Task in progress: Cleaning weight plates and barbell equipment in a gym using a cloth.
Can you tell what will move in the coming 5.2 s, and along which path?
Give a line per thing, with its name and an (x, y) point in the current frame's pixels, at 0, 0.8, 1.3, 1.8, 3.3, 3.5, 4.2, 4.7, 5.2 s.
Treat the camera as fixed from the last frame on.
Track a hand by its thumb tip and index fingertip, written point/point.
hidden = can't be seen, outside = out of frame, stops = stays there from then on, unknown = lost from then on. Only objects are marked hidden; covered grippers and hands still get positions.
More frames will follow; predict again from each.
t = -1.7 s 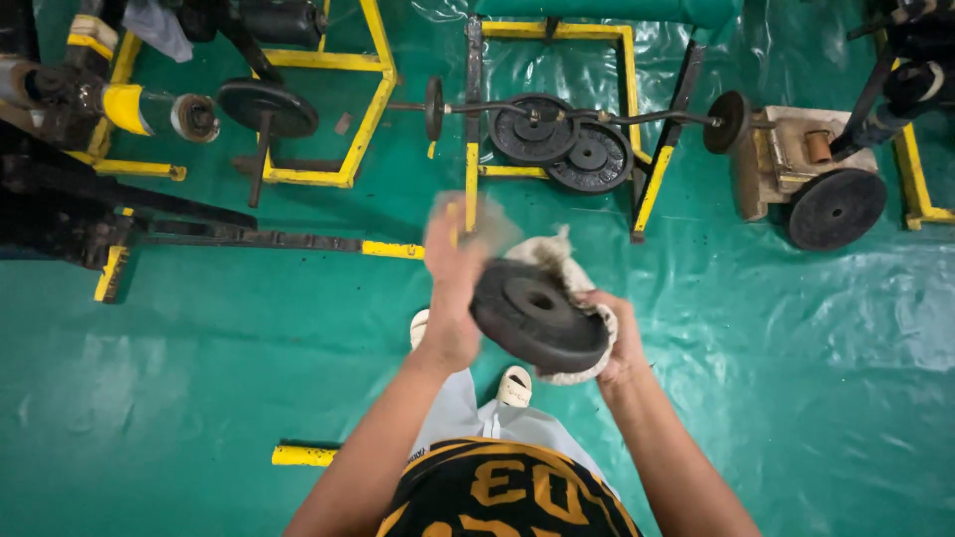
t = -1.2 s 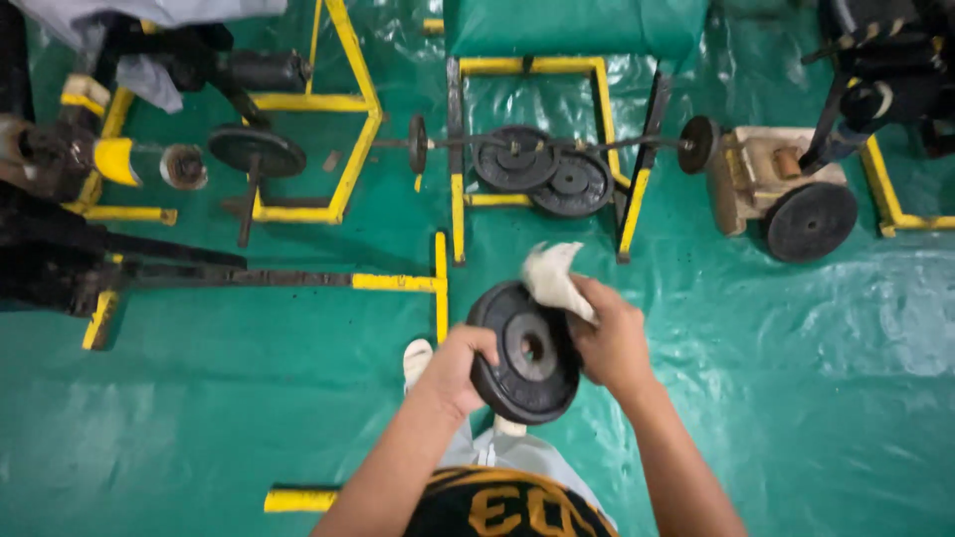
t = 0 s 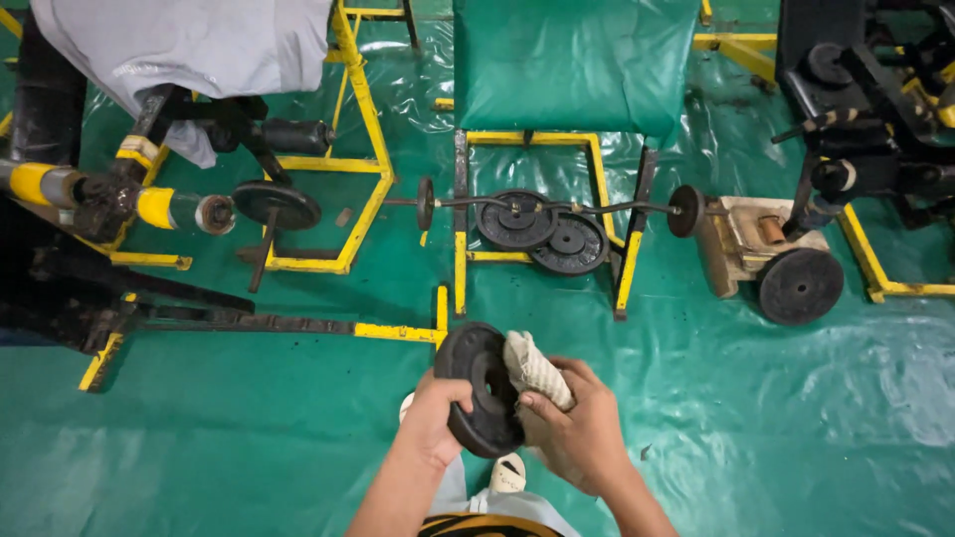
small black weight plate: (480, 389) (505, 401) (493, 403) (498, 398) (520, 404) (526, 398) (543, 381) (565, 350) (587, 327)
white cleaning cloth: (534, 370) (537, 402) (523, 421) (531, 404) (534, 365) (550, 342) (582, 358) (587, 341) (618, 311)
left hand: (467, 401)/(489, 354) (512, 425)/(528, 365) (491, 418)/(509, 356) (499, 413)/(513, 355) (521, 372)/(522, 338) (532, 410)/(540, 354) (502, 341)/(542, 344) (552, 302)/(591, 334) (576, 285)/(621, 310)
right hand: (522, 397)/(537, 372) (525, 417)/(523, 397) (511, 408)/(532, 376) (536, 403)/(535, 375) (520, 413)/(509, 367) (558, 359)/(554, 331) (553, 371)/(569, 347) (575, 352)/(595, 326) (594, 339)/(633, 270)

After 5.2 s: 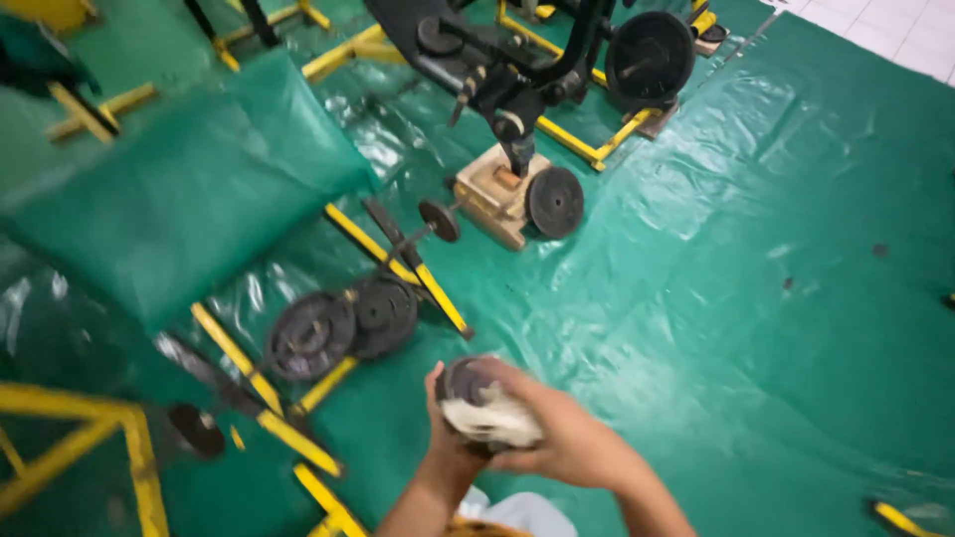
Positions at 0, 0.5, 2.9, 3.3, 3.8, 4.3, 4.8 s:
small black weight plate: (475, 400) (503, 341) (579, 155) (535, 145) (549, 147) (560, 221) (601, 258)
white cleaning cloth: (492, 419) (514, 287) (598, 147) (587, 115) (573, 101) (591, 125) (600, 194)
left hand: (435, 368)/(490, 359) (481, 300)/(519, 287) (543, 114)/(582, 113) (493, 115)/(529, 104) (501, 158)/(510, 157) (552, 213)/(541, 220) (615, 242)/(598, 251)
right hand: (493, 466)/(474, 367) (530, 304)/(519, 244) (605, 184)/(592, 146) (600, 148)/(616, 101) (583, 136)/(585, 97) (604, 148)/(600, 122) (634, 207)/(617, 191)

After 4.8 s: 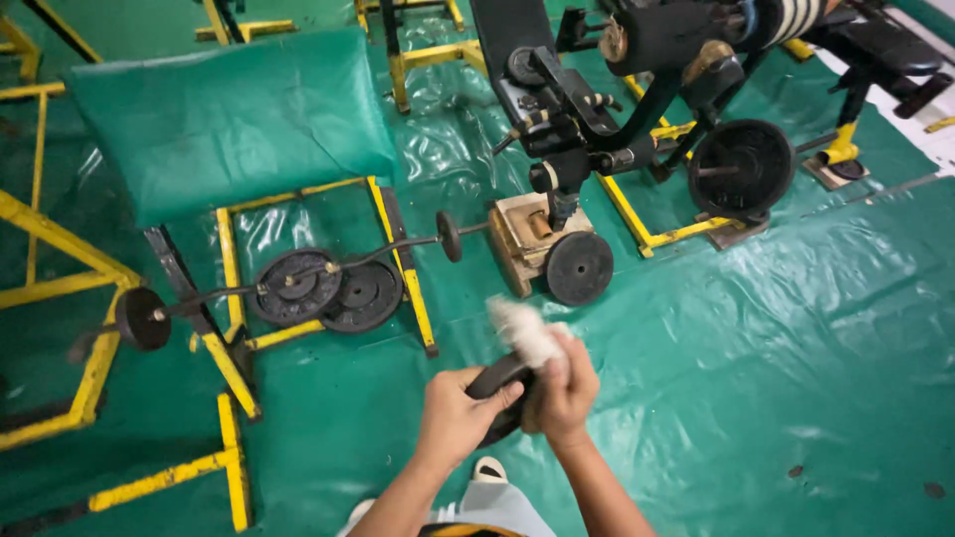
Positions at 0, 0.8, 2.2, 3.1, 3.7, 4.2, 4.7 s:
small black weight plate: (500, 397) (428, 432) (449, 388) (429, 400) (427, 431) (432, 426) (434, 424)
white cleaning cloth: (525, 331) (441, 356) (479, 435) (520, 418) (488, 435) (526, 381) (521, 375)
left hand: (517, 386)/(503, 387) (426, 416)/(422, 426) (413, 377)/(422, 372) (365, 359)/(423, 347) (383, 365)/(451, 349) (390, 361)/(451, 349) (392, 360)/(453, 349)
right hand: (550, 359)/(546, 333) (466, 385)/(461, 367) (494, 380)/(477, 369) (536, 404)/(537, 390) (458, 448)/(451, 424) (502, 404)/(489, 362) (488, 401)/(487, 371)

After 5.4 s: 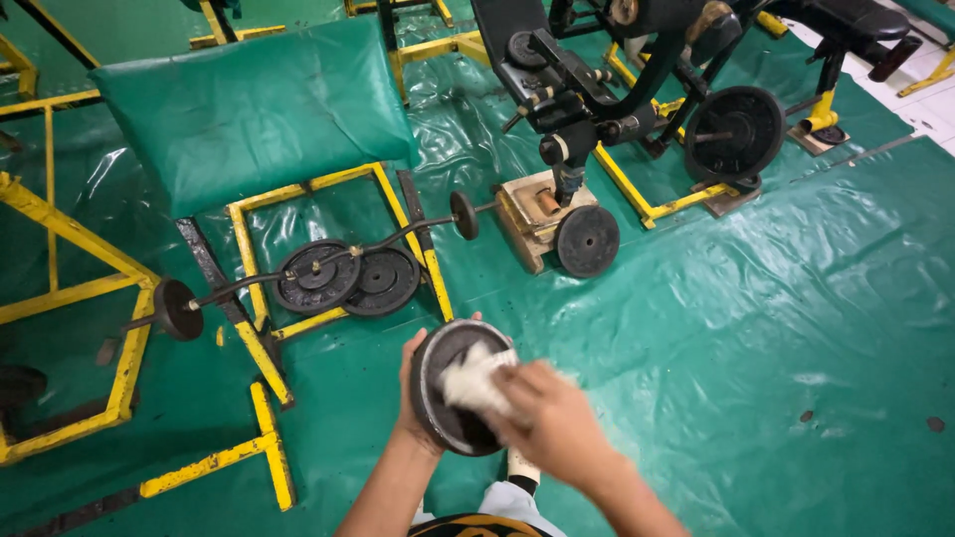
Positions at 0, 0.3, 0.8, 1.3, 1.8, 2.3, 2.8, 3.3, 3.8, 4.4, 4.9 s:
small black weight plate: (466, 388) (469, 390) (470, 395) (468, 400) (467, 397) (455, 389) (454, 385) (452, 367) (477, 342) (425, 463) outside
white cleaning cloth: (480, 379) (474, 399) (471, 411) (465, 416) (460, 416) (500, 411) (468, 416) (512, 375) (518, 392) (454, 413) outside
left hand: (422, 327)/(482, 316) (427, 330)/(484, 320) (428, 336)/(486, 325) (429, 340)/(481, 335) (423, 342)/(474, 336) (407, 344)/(454, 338) (405, 346)/(449, 336) (401, 332)/(436, 329) (454, 368)/(442, 341) (411, 485)/(397, 459) outside
right hand: (491, 415)/(495, 376) (473, 439)/(475, 374) (459, 471)/(465, 381) (459, 480)/(458, 381) (456, 471)/(457, 397) (509, 444)/(504, 414) (470, 468)/(455, 406) (496, 405)/(501, 365) (529, 325)/(514, 321) (422, 382)/(427, 377) (309, 525)/(313, 517)

